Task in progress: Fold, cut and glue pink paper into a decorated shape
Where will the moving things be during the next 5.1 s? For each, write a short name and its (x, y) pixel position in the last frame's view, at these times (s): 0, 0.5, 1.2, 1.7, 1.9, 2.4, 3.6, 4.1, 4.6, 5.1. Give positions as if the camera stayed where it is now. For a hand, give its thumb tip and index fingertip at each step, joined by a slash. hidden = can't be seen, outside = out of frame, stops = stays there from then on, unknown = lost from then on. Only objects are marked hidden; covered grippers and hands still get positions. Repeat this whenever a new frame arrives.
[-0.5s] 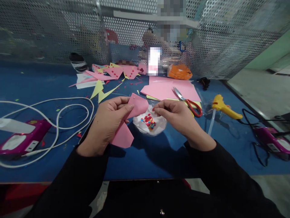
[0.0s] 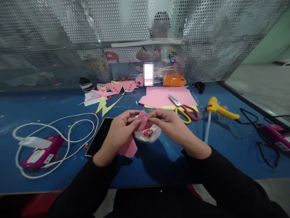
folded pink paper shape: (137, 127) (144, 122) (140, 124) (140, 124) (140, 124) (140, 125) (145, 127) (145, 128) (146, 128) (142, 128)
left hand: (144, 120)/(142, 114) (150, 122)/(147, 123) (148, 121)/(146, 123) (148, 122)/(146, 124) (147, 122)/(146, 124) (146, 124)/(145, 125) (151, 120)/(149, 122) (150, 121)/(149, 125) (150, 121)/(150, 124) (147, 118)/(147, 121)
right hand: (149, 119)/(148, 122) (153, 115)/(151, 118) (150, 118)/(150, 122) (150, 119)/(148, 123) (150, 117)/(148, 121) (149, 119)/(149, 123) (152, 117)/(151, 120) (151, 117)/(151, 120) (150, 117)/(151, 120) (155, 112)/(155, 112)

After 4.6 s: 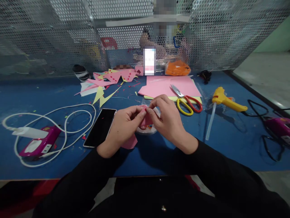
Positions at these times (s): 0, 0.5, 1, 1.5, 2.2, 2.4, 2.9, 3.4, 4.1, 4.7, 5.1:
folded pink paper shape: (144, 119) (140, 119) (135, 121) (134, 121) (134, 124) (135, 122) (133, 123) (133, 124) (134, 123) (137, 114) (136, 113)
small red square gem: hidden (142, 106) (140, 109) (138, 110) (137, 110) (137, 110) (137, 111) (138, 109) (140, 107) (139, 102) (138, 101)
left hand: (149, 112)/(149, 115) (146, 108)/(145, 112) (139, 105)/(140, 113) (138, 103)/(137, 116) (141, 109)/(137, 117) (141, 107)/(139, 114) (138, 105)/(133, 106) (121, 95)/(122, 109) (115, 91)/(118, 113) (144, 112)/(142, 114) (142, 111)/(141, 111)
right hand: (149, 108)/(150, 111) (155, 102)/(155, 102) (146, 110)/(149, 104) (146, 112)/(147, 106) (144, 114)/(145, 108) (144, 113)/(146, 107) (145, 113)/(146, 107) (146, 112)/(147, 107) (147, 110)/(149, 104) (150, 106)/(152, 100) (219, 98)/(220, 96)

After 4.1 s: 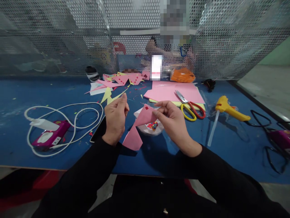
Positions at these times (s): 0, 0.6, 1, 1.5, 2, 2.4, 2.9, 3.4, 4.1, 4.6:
folded pink paper shape: (140, 123) (144, 114) (143, 113) (143, 113) (144, 114) (141, 113) (143, 113) stops
yellow hot glue gun: (229, 108) (229, 108) (228, 105) (225, 105) (207, 112) (171, 133) stops
left hand: (127, 92)/(127, 112) (151, 113)/(148, 115) (149, 112)/(147, 112) (147, 113)/(147, 114) (148, 114)/(147, 116) (148, 114)/(147, 115) (150, 113)/(150, 114) stops
right hand: (154, 112)/(155, 106) (157, 108)/(159, 102) (223, 105)/(224, 104) (228, 112)/(227, 109) (194, 115)/(190, 112) (164, 135)/(165, 133) (164, 134)/(165, 133) (164, 133)/(165, 133) (162, 134)/(167, 134) (165, 134)/(167, 134)

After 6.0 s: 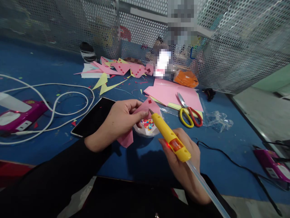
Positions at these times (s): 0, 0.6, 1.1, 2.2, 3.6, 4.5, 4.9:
folded pink paper shape: (143, 110) (144, 111) (142, 110) (137, 108) (134, 105) (133, 102) (133, 102)
yellow hot glue gun: (171, 137) (187, 136) (220, 112) (226, 117) (227, 121) stops
small red square gem: (150, 102) (149, 102) (148, 98) (143, 96) (138, 93) (135, 89) (136, 90)
left hand: (151, 113)/(150, 114) (149, 115)/(148, 115) (150, 111)/(147, 110) (145, 107)/(145, 105) (140, 104)/(140, 101) (138, 101)/(139, 99) (139, 101)/(139, 100)
right hand: (161, 138)/(166, 141) (171, 136)/(172, 138) (205, 117)/(206, 117) (225, 120)/(231, 118) (150, 109)/(150, 115) (149, 112)/(149, 115) (153, 110)/(152, 112)

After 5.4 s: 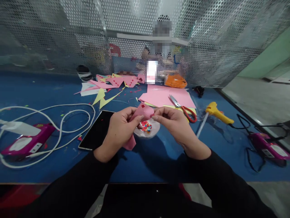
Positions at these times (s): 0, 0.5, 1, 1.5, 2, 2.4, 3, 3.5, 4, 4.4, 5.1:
folded pink paper shape: (140, 116) (143, 119) (143, 117) (146, 118) (144, 117) (145, 118) (144, 121) stops
small red square gem: (143, 106) (148, 107) (147, 108) (150, 110) (148, 108) (149, 109) (150, 112) (149, 112) (150, 112) (150, 112) (146, 109)
left hand: (145, 116)/(144, 116) (147, 121)/(142, 113) (149, 120)/(149, 121) (148, 122)/(150, 123) (149, 120)/(149, 122) (149, 120)/(149, 121) (151, 120)/(148, 113) (152, 119)/(150, 119) (151, 119)/(151, 119) (152, 119)/(150, 120) (151, 117)/(148, 118)
right hand: (152, 116)/(155, 118) (153, 116)/(156, 118) (154, 118)/(154, 119) (152, 119)/(152, 121) (153, 118)/(153, 119) (153, 119)/(153, 121) (154, 118)/(153, 121) (154, 118)/(153, 120) (153, 117)/(153, 119) (154, 118)/(154, 120) (153, 116)/(157, 109)

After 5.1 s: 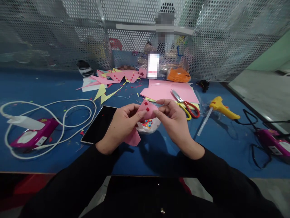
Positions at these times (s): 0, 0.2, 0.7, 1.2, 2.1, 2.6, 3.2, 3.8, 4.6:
folded pink paper shape: (143, 116) (143, 118) (141, 120) (141, 120) (140, 120) (137, 122) (137, 122) (140, 122) (136, 122)
small red square gem: (146, 104) (142, 107) (140, 110) (141, 109) (141, 109) (142, 108) (143, 107) (141, 110) (141, 110)
small red square gem: (148, 110) hidden hidden hidden hidden (143, 115) (145, 113) (144, 114) (143, 115)
left hand: (150, 111)/(147, 113) (150, 111)/(144, 117) (149, 112)/(140, 120) (150, 112)/(142, 119) (148, 112)/(142, 118) (145, 109)/(143, 104) (131, 99)/(130, 108) (151, 112)/(142, 120) (143, 102)/(141, 114)
right hand: (153, 111)/(157, 104) (152, 113)/(154, 105) (150, 116)/(152, 108) (150, 115)/(152, 108) (150, 116)/(151, 108) (149, 115)/(152, 108) (152, 114)/(154, 107) (149, 116)/(152, 108) (150, 116)/(152, 108)

